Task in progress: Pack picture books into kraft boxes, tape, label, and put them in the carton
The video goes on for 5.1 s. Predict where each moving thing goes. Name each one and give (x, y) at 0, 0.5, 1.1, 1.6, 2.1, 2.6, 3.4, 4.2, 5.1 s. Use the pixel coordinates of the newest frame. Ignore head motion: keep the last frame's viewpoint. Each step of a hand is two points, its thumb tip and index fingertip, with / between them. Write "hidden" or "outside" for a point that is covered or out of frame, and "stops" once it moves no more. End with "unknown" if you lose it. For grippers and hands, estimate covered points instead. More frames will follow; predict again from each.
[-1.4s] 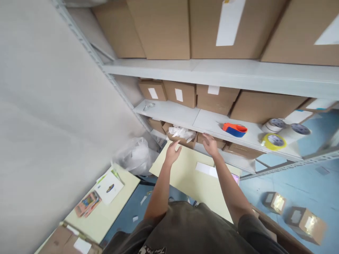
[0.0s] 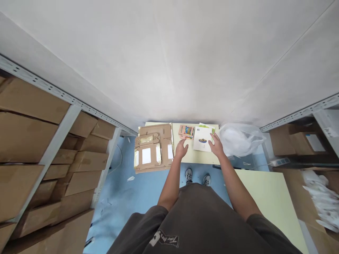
white picture book: (202, 139) (202, 139) (203, 139) (202, 139) (203, 139) (202, 135) (248, 151) outside outside
left hand: (188, 144)/(187, 139) (196, 146)/(194, 142) (195, 145)/(195, 142) (195, 145)/(195, 142) (195, 146)/(194, 143) (193, 144)/(191, 139) (229, 155)/(232, 144) (323, 241)/(331, 238) (330, 221)/(335, 211)
right hand: (209, 140)/(209, 134) (206, 148)/(207, 142) (206, 150)/(205, 144) (204, 150)/(203, 143) (208, 147)/(210, 140) (209, 143)/(212, 139) (259, 172)/(261, 163) outside outside

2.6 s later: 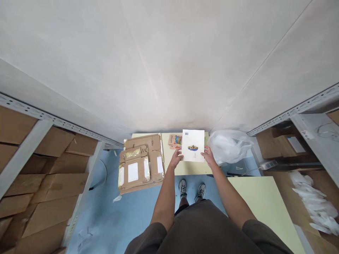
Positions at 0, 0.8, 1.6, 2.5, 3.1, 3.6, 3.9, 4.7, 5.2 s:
white picture book: (193, 145) (239, 159) outside outside outside (263, 213) (261, 211) (266, 183) (266, 185)
left hand: (184, 156)/(182, 149) (221, 166)/(223, 153) (324, 253)/(331, 248) (326, 229)/(328, 216) (332, 244)/(331, 232) (260, 206)/(260, 198) (256, 204)/(255, 197) (273, 191)/(272, 186) outside
right hand: (201, 153)/(203, 148) (253, 182)/(253, 171) outside outside outside (268, 228)/(268, 228) (264, 225)/(263, 223) (280, 216)/(285, 215) outside

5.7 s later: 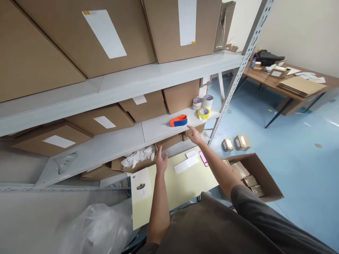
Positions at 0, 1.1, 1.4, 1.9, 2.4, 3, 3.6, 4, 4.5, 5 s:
orange and blue tape dispenser: (179, 121) (200, 158) (205, 172) (205, 177) (208, 178) stops
translucent plastic bag: (98, 230) (98, 230) (98, 230) (98, 230) (98, 230) (98, 230) (102, 235) (103, 234) (108, 230) (83, 252)
left hand: (167, 152)/(162, 146) (161, 169)/(161, 165) (163, 177)/(163, 172) (153, 188)/(152, 184) (111, 246)/(98, 246) outside (99, 253)/(98, 250) (106, 248)/(106, 242) (113, 245)/(112, 240) outside
right hand: (187, 134)/(186, 126) (202, 164)/(202, 160) (206, 178)/(206, 174) (197, 169)/(198, 167) (148, 183)/(145, 174) (87, 245)/(81, 234) (117, 230)/(117, 227) (117, 242)/(118, 246) (112, 230)/(111, 231) unknown

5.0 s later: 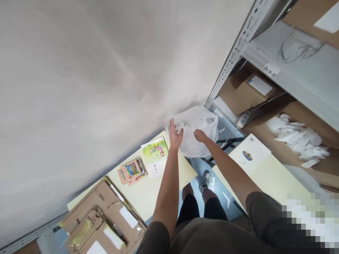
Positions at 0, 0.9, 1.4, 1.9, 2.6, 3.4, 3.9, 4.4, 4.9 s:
white foam wrap sheet: hidden (195, 143) (194, 137) (190, 145) (212, 148) (322, 202) (332, 231) (283, 192) (269, 167)
left hand: (183, 128)/(173, 119) (188, 145)/(188, 145) (176, 150)/(178, 145) (175, 156)/(176, 157) (198, 158)/(194, 144) (241, 167)/(237, 164) (257, 181)/(257, 174) (258, 178)/(245, 164) (223, 161)/(218, 159)

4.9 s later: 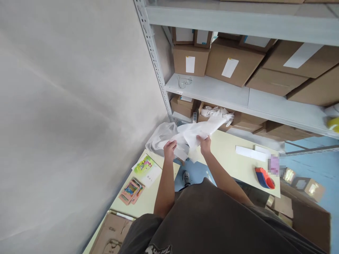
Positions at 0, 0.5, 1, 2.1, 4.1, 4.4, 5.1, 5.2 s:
white foam wrap sheet: (196, 132) (227, 133) (261, 148) (258, 157) (228, 157) (231, 158) (223, 157) (225, 157)
left hand: (177, 141)/(176, 142) (203, 147)/(199, 145) unknown
right hand: (198, 136)/(201, 134) (236, 135)/(241, 134) (280, 154)/(283, 153) (266, 167)/(263, 166) (242, 165)/(239, 168) unknown

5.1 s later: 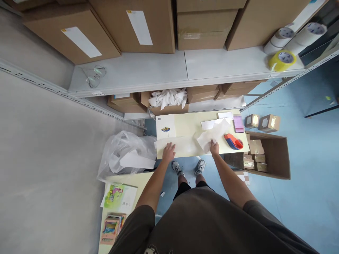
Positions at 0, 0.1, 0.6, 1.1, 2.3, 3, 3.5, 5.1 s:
left hand: (177, 152)/(177, 145) (176, 152)/(175, 146) (189, 147)/(187, 146) (188, 146)/(187, 145) (186, 144)/(185, 145) (189, 149)/(187, 141) (173, 150)/(169, 144) (154, 139)/(156, 134)
right hand: (210, 139)/(209, 141) (213, 138)/(211, 138) (207, 143)/(204, 141) (210, 145)/(209, 145) (216, 150)/(217, 151) (218, 151)/(221, 148) (199, 151)/(198, 144) (170, 135)/(172, 130)

